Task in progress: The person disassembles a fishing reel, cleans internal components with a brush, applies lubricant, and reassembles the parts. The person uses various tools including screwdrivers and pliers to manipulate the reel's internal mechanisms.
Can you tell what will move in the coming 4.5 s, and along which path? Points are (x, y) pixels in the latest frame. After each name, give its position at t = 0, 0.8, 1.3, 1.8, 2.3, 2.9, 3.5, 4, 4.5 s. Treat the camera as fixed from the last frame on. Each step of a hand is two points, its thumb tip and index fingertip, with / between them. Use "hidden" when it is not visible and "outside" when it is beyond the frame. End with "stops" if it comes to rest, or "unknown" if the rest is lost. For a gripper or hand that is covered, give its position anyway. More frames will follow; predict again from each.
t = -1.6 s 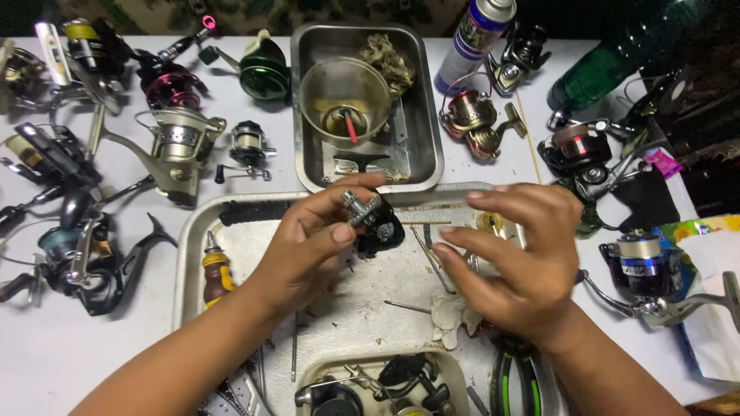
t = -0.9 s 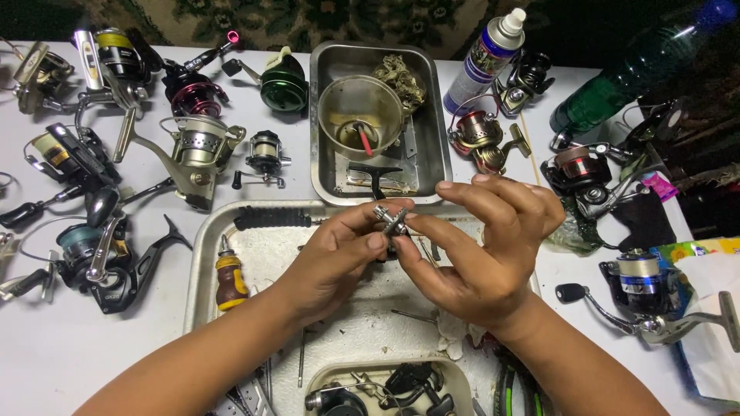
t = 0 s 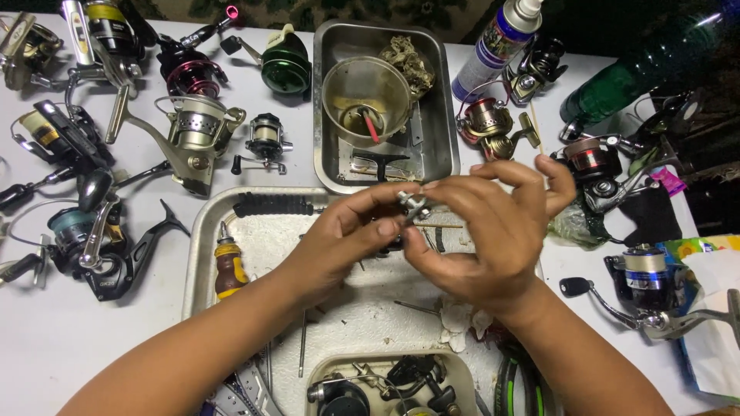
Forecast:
black reel body: (391, 237) (425, 233) (425, 233) (425, 233) (425, 233) (404, 232) (415, 236) (407, 248) (390, 242)
silver drive gear: (414, 208) (515, 197) (544, 220) (541, 222) (537, 224) (525, 228) (491, 240) (433, 259) (420, 259)
crumpled white tissue: (462, 322) (462, 322) (468, 336) (505, 363) (501, 364) (481, 352) stops
left hand: (398, 228)/(420, 192) (427, 285)/(443, 257) (473, 325)/(466, 319) (482, 356)/(475, 348) (493, 350)/(487, 345) (357, 211)/(393, 194) (373, 218)/(403, 199) (383, 225)/(409, 213) (387, 218)/(405, 212)
right hand: (409, 222)/(434, 196) (508, 216)/(529, 183) (537, 235)/(557, 208) (533, 236)/(552, 208) (529, 236)/(548, 210) (518, 243)/(535, 216) (484, 263)/(496, 227) (432, 272)/(439, 257) (420, 269)/(424, 254)

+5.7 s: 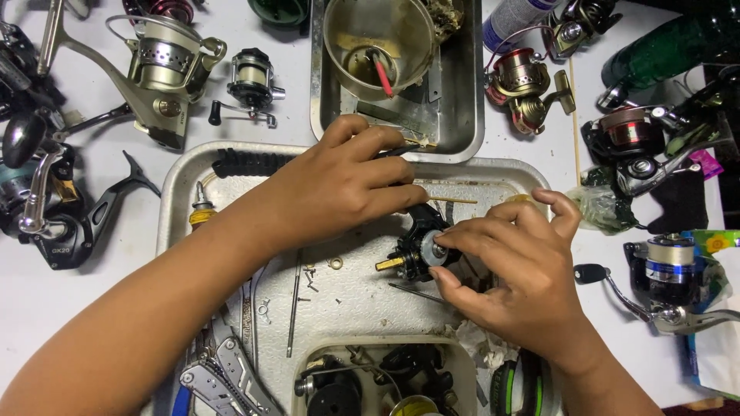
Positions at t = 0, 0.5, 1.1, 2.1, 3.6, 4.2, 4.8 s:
black reel body: (419, 243) (423, 242) (427, 239) (428, 237) (417, 238) (430, 233) (442, 221)
silver drive gear: (435, 247) (457, 241) (479, 229) (461, 241) (429, 243) (431, 240) (442, 229)
left hand: (398, 190)/(419, 190) (397, 188)/(420, 192) (390, 191)/(418, 191) (396, 189)/(421, 190) (406, 178)/(417, 190) (404, 175)/(422, 187) (406, 179)/(431, 132)
right hand: (429, 265)/(441, 244) (456, 272)/(467, 237) (480, 244)/(486, 216) (454, 264)/(469, 238) (425, 255)/(435, 242) (465, 243)/(483, 183) (476, 228)/(498, 170)

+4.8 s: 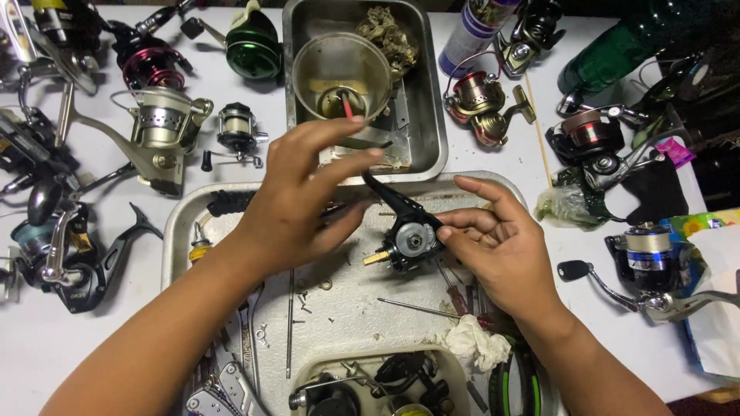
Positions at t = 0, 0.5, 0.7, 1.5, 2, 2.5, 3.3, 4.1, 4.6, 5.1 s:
black reel body: (412, 232) (429, 216) (427, 220) (406, 222) (402, 221) (397, 216) (397, 218) (398, 220) stops
silver drive gear: (413, 239) (428, 222) (425, 227) (400, 229) (397, 229) (392, 222) (392, 224) stops
crumpled white tissue: (476, 343) (476, 343) (476, 343) (468, 338) (471, 341) (464, 337) (461, 347) (460, 350) (460, 338) (460, 338)
red-handled grease brush: hidden hidden hidden (511, 265) (511, 265) (511, 265) (511, 265) (511, 265) (508, 249) (525, 233)
left hand: (369, 198)/(376, 156) (416, 263)/(406, 183) (406, 261)/(398, 179) (378, 258)/(376, 183) (377, 258)/(375, 183) (371, 252)/(373, 181) (369, 253)/(374, 179) (373, 252)/(376, 183) (362, 252)/(376, 190) (368, 251)/(376, 189)
right hand: (443, 236)/(456, 181) (463, 217)/(491, 162) (462, 226)/(494, 166) (486, 381)/(479, 332) (504, 378)/(485, 349) (501, 366)/(475, 340) (495, 378)/(472, 353) (493, 379)/(481, 349) (511, 274)/(522, 251) (537, 266)/(521, 250)

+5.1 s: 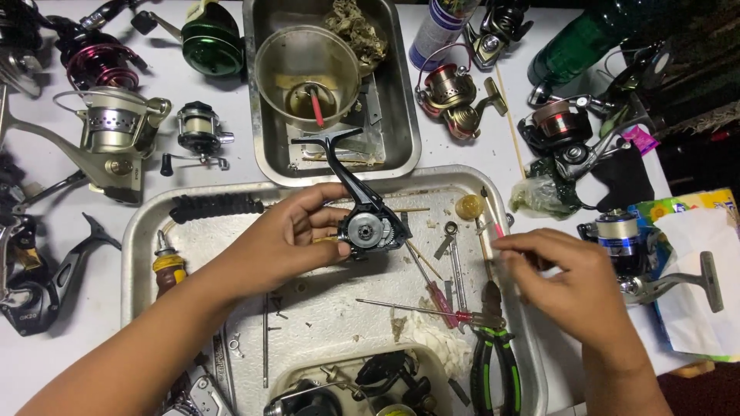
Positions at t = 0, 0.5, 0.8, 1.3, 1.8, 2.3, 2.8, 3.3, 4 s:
red-handled grease brush: (497, 228) (572, 211) (562, 205) (519, 198) (513, 197) (521, 195) (570, 221) (484, 242) (458, 267)
right hand: (510, 260)/(495, 244) (555, 207)/(555, 201) (546, 202)/(552, 192) (507, 196)/(507, 196) (501, 195)/(506, 202) (513, 193)/(513, 192) (553, 216)/(561, 207) (471, 242)/(474, 229) (440, 266)/(443, 256)

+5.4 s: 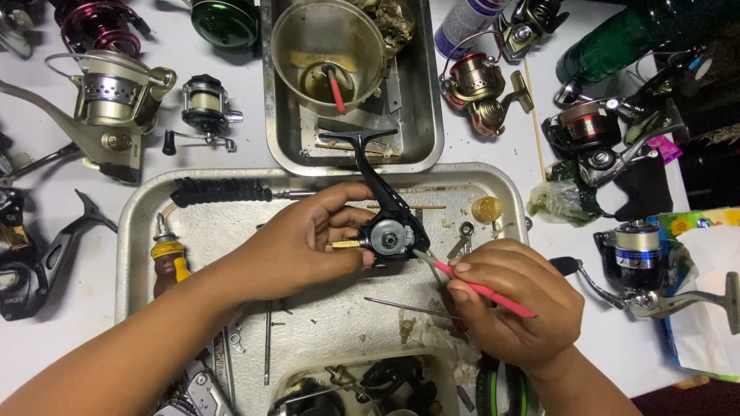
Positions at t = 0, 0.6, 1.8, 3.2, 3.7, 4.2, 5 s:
red-handled grease brush: (480, 288) (504, 288) (477, 309) (470, 305) (472, 305) (506, 300) (527, 274)
right hand: (461, 285)/(459, 272) (481, 280)/(483, 268) (462, 302)/(462, 291) (452, 298)/(451, 287) (455, 293)/(453, 285) (490, 289)/(487, 281) (529, 283)/(511, 268)

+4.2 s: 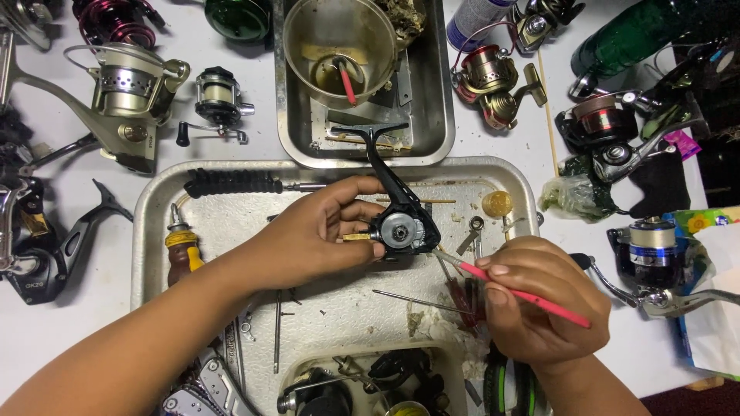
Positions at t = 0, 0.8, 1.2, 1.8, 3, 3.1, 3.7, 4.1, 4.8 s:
red-handled grease brush: (517, 291) (538, 268) (502, 270) hidden hidden hidden (424, 302) stops
thin steel reel shaft: (277, 329) (277, 329) (277, 329) (277, 329) (277, 329) (277, 329) (277, 329) (272, 352) (425, 202)
left hand: (376, 254)/(385, 186) (369, 247)/(373, 178) (373, 248)/(378, 179) (379, 259)/(381, 176) (230, 111)/(250, 102) (212, 105)/(234, 92) outside outside (363, 256)/(379, 201)
right hand: (500, 282)/(497, 274) (540, 278)/(522, 263) (508, 277)/(498, 262) (404, 277)/(394, 202) (395, 257)/(381, 198) (395, 260)/(382, 201) (272, 334)/(279, 322) (284, 325)/(284, 319) (404, 235)/(400, 225)

